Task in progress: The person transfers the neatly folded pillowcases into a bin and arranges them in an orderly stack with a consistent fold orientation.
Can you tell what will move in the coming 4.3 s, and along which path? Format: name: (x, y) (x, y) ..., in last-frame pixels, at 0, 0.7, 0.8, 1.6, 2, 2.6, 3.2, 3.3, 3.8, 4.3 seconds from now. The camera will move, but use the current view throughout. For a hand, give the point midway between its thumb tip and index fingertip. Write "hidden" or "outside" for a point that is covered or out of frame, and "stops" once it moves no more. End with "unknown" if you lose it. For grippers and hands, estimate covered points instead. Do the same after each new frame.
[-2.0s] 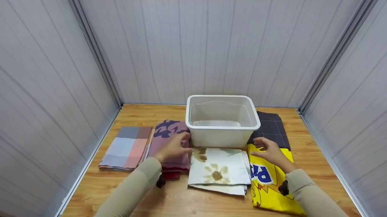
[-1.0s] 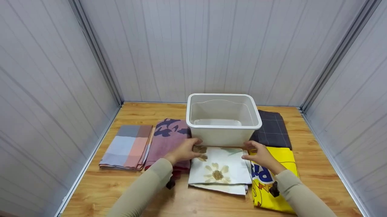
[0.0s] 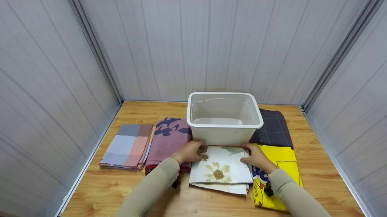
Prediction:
white floral pillowcase: (221, 169) (220, 169) (220, 169) (221, 170) (223, 171) (225, 169) (224, 164) (224, 163) (225, 156) (227, 152)
left hand: (203, 151) (204, 152) (203, 153) (204, 149) (200, 149) (198, 147) (196, 146) (196, 145) (195, 139) (195, 135)
right hand: (238, 152) (236, 155) (237, 156) (239, 157) (240, 155) (242, 152) (243, 147) (243, 146) (246, 140) (248, 132)

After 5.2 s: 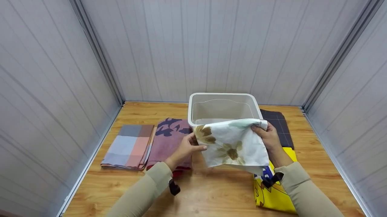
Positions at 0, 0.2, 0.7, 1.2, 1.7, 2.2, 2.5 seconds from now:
white floral pillowcase: (233, 145) (233, 145) (228, 140) (227, 133) (226, 126) stops
left hand: (205, 140) (207, 142) (202, 128) (208, 117) (219, 108) (222, 105) (215, 104)
right hand: (251, 125) (251, 125) (253, 124) (251, 124) (242, 129) (233, 134) (235, 135)

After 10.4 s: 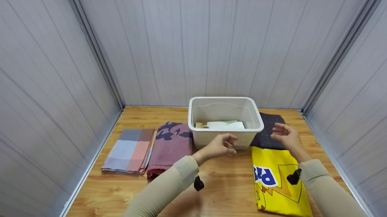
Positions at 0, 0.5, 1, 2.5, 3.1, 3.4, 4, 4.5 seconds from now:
yellow cartoon pillowcase: (279, 180) (279, 180) (279, 180) (279, 180) (276, 185) (274, 185) (272, 184) (271, 183)
left hand: (235, 146) (241, 156) (245, 163) (255, 172) (253, 167) (252, 169) (249, 169) (244, 161)
right hand: (270, 128) (273, 136) (278, 146) (282, 159) (276, 161) (274, 160) (276, 157) (272, 154)

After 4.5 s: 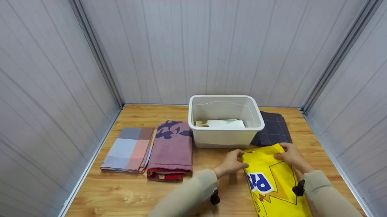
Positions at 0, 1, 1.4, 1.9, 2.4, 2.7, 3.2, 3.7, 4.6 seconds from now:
yellow cartoon pillowcase: (272, 181) (265, 178) (258, 177) (253, 176) (248, 172) (243, 165) (237, 154) (233, 149) (231, 133)
left hand: (244, 159) (244, 149) (244, 150) (240, 153) (235, 150) (232, 146) (227, 136) (223, 130) (209, 114)
right hand: (272, 152) (257, 148) (250, 148) (245, 147) (246, 148) (250, 151) (255, 156) (257, 160) (260, 135)

